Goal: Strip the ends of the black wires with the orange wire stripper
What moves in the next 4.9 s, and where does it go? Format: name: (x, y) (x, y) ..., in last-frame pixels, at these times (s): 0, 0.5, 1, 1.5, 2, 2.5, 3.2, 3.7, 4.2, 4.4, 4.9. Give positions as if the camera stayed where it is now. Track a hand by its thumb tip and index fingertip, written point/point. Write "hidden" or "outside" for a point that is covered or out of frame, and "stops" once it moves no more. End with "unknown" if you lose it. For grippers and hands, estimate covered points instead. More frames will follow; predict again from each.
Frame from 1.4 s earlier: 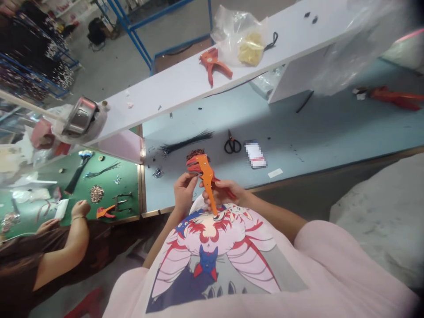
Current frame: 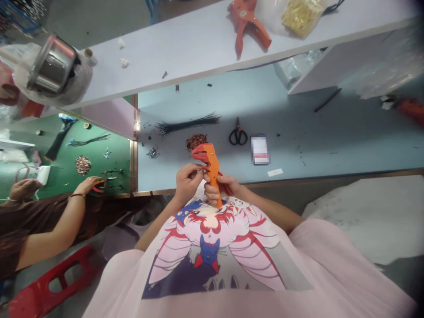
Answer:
orange wire stripper: (213, 166) (211, 165) (206, 153) (223, 167) (222, 173) (222, 173) (222, 173) (220, 167) (221, 167) (222, 167) (202, 168)
single black wire: (201, 170) (199, 168) (192, 161) (184, 167) (199, 172) (208, 169) (199, 174) (186, 170) (185, 164) (185, 162) (181, 165)
left hand: (202, 171)/(205, 170) (200, 170)/(204, 170) (192, 164)/(193, 163) (187, 168)/(187, 168) (202, 173)/(202, 175) (191, 183)/(192, 184) (202, 178)/(203, 173) (188, 165)/(189, 166) unknown
right hand: (216, 178)/(209, 180) (210, 172)/(209, 181) (206, 154)/(204, 162) (228, 174)/(229, 167) (202, 169)/(204, 173) (229, 146)/(232, 151) (199, 177)/(202, 180) (222, 169)/(223, 166) (227, 176)/(229, 167) (229, 173)/(229, 168) (216, 174)/(203, 170)

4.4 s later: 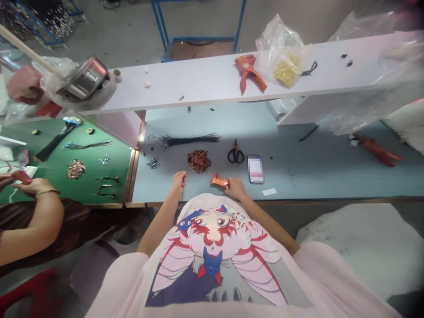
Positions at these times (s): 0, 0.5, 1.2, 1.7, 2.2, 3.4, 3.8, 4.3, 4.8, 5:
orange wire stripper: (221, 183) (208, 180) (216, 185) (219, 187) (219, 186) (217, 189) (218, 189) (217, 188) (216, 181) (213, 180)
single black wire: (185, 175) (185, 176) (195, 185) (199, 185) (191, 180) (193, 182) (193, 182) (192, 182) (192, 177) (192, 175)
left hand: (186, 171)/(186, 173) (185, 180)/(184, 180) (195, 189)/(196, 189) (197, 189)/(198, 188) (189, 184)/(190, 182) (192, 185)/(194, 183) (192, 185)/(193, 184) (191, 184)/(193, 183) (192, 180)/(194, 178) (192, 177)/(194, 177)
right hand: (226, 189)/(227, 184) (218, 187)/(205, 183) (228, 190)/(211, 188) (231, 192)/(210, 191) (230, 192)/(214, 190) (223, 206)/(213, 195) (223, 204)/(214, 194) (222, 203)/(213, 194) (219, 192)/(215, 193) (215, 187)/(215, 190)

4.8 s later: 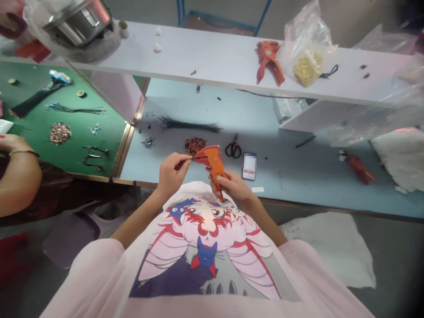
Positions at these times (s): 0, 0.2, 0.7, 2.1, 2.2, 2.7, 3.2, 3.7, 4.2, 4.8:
single black wire: (190, 158) (190, 157) (187, 157) (187, 162) (183, 164) (180, 166) (180, 166) (181, 165) (189, 160) (190, 162)
right hand: (215, 177)/(211, 179) (211, 173)/(210, 176) (215, 171)/(209, 171) (215, 189)/(209, 178) (214, 189)/(209, 177) (213, 189)/(210, 178) (212, 191)/(209, 180) (214, 189)/(210, 175) (223, 192)/(211, 181) (218, 186)/(211, 184)

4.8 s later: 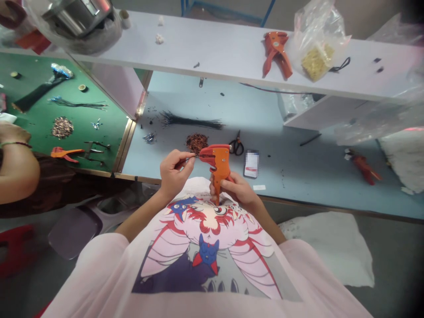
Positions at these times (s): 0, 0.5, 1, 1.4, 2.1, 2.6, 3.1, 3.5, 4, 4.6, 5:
orange wire stripper: (221, 165) (219, 165) (216, 162) (213, 162) (219, 182) (219, 182) (219, 182) (217, 177) (215, 174) stops
single black wire: (191, 157) (192, 158) (188, 155) (184, 152) (198, 163) (197, 169) (178, 165) (194, 168) (197, 175) (192, 171) (197, 168)
left hand: (193, 159)/(194, 157) (193, 159)/(195, 158) (191, 157)/(193, 156) (185, 154)/(186, 154) (194, 164)/(197, 166) (195, 169)/(195, 171) (179, 165)/(180, 167) (193, 169)/(195, 171) (191, 178)/(195, 180) (189, 175)/(191, 176) (192, 172)/(195, 173)
right hand: (220, 182)/(213, 180) (218, 182)/(212, 181) (217, 175)/(211, 178) (216, 170)/(218, 164) (204, 165)/(202, 164) (203, 168)/(201, 172) (208, 156)/(203, 155) (196, 164)/(197, 174) (200, 169)/(204, 177) (220, 175)/(222, 165) (222, 179)/(221, 175)

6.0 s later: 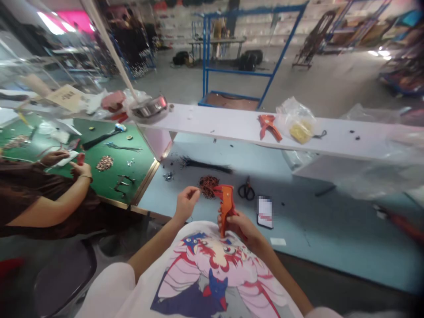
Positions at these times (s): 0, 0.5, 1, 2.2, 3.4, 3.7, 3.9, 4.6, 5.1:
orange wire stripper: (227, 204) (232, 200) (245, 181) (245, 181) (224, 195) (224, 193) (228, 190) (231, 192) (234, 195)
single black wire: (199, 189) (202, 190) (216, 205) (210, 197) (213, 202) (213, 199) (207, 191) (209, 191) (211, 193)
left hand: (199, 192)/(200, 193) (203, 193)/(203, 192) (213, 207)/(215, 207) (210, 199)/(208, 200) (218, 202)/(217, 203) (216, 200)/(216, 200) (207, 194)/(208, 193) (209, 194)/(210, 193) (209, 196)/(212, 194)
right hand: (227, 221)/(221, 212) (226, 218)/(221, 212) (223, 200)/(224, 196) (226, 199)/(227, 197) (226, 214)/(219, 216) (228, 211)/(220, 215) (229, 211)/(221, 210) (227, 217)/(223, 217) (227, 218)/(228, 223)

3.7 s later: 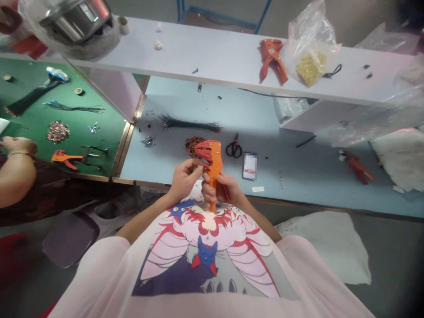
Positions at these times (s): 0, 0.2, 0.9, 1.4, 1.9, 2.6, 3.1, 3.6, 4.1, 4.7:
orange wire stripper: (215, 165) (221, 161) (220, 165) (220, 166) (216, 167) (225, 150) (221, 141) (208, 140) (220, 161) (218, 162)
single black wire: (201, 165) (193, 157) (195, 157) (197, 159) (192, 163) (198, 167) (175, 158) (181, 157) (199, 154) (206, 164)
left hand: (204, 166)/(203, 166) (193, 160)/(194, 159) (195, 160)/(196, 158) (196, 162)/(199, 160) (193, 165)/(195, 163) (192, 171)/(194, 170) (175, 163)/(176, 160) (183, 159)/(182, 159) (201, 156)/(197, 156) (205, 165)/(205, 167)
right hand: (218, 177)/(208, 180) (218, 176)/(209, 175) (217, 182)/(212, 181) (216, 182)/(217, 186) (212, 179)/(216, 186) (205, 170)/(207, 162) (211, 152)/(212, 149) (204, 153)/(206, 148) (224, 173)/(213, 171) (222, 175)/(212, 177)

